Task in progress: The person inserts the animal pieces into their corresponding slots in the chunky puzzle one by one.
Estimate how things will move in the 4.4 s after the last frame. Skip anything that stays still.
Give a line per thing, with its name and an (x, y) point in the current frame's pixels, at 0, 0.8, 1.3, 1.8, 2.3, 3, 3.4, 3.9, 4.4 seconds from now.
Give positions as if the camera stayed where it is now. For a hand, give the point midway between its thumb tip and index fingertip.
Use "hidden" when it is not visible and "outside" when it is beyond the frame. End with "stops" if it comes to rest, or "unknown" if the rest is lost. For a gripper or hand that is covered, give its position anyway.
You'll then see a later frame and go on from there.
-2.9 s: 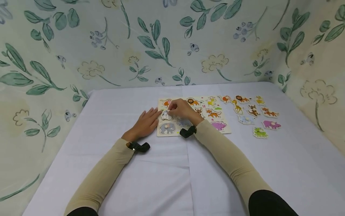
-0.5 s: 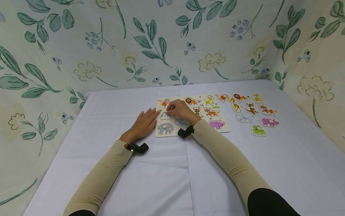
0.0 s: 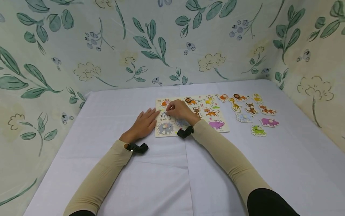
right hand: (169, 112) (169, 112) (169, 112) (174, 104) (182, 97) (193, 93) (200, 90) (207, 88) (214, 86)

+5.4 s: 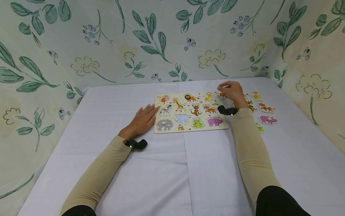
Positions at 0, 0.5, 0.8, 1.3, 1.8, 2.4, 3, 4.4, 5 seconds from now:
right hand: (222, 86) (226, 88) (227, 88) (227, 90) (228, 91) (227, 92) (227, 92) (227, 91) (226, 89)

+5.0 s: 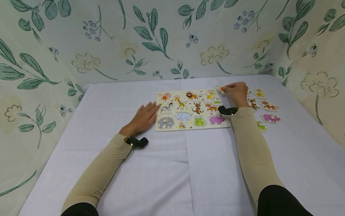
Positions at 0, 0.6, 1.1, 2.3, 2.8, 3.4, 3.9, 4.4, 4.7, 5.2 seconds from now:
orange flamingo puzzle piece: (222, 89) (216, 87) (214, 87) (197, 83) (187, 84) (178, 85) (171, 87) (167, 89) (165, 91) (164, 94)
right hand: (229, 87) (222, 85) (220, 85) (201, 82) (192, 82) (182, 83) (175, 85) (171, 88) (170, 89) (168, 92)

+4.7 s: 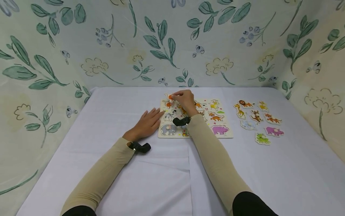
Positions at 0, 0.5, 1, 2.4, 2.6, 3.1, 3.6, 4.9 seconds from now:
right hand: (175, 96) (173, 99) (173, 101) (172, 102) (172, 102) (172, 102) (173, 101) (183, 98)

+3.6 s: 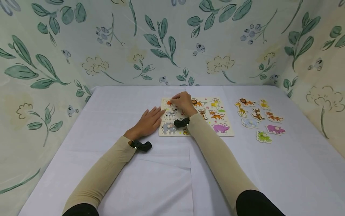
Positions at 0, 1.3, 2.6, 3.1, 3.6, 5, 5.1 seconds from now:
right hand: (173, 100) (184, 97) (215, 93) (225, 94) (229, 97) (241, 101) (241, 102)

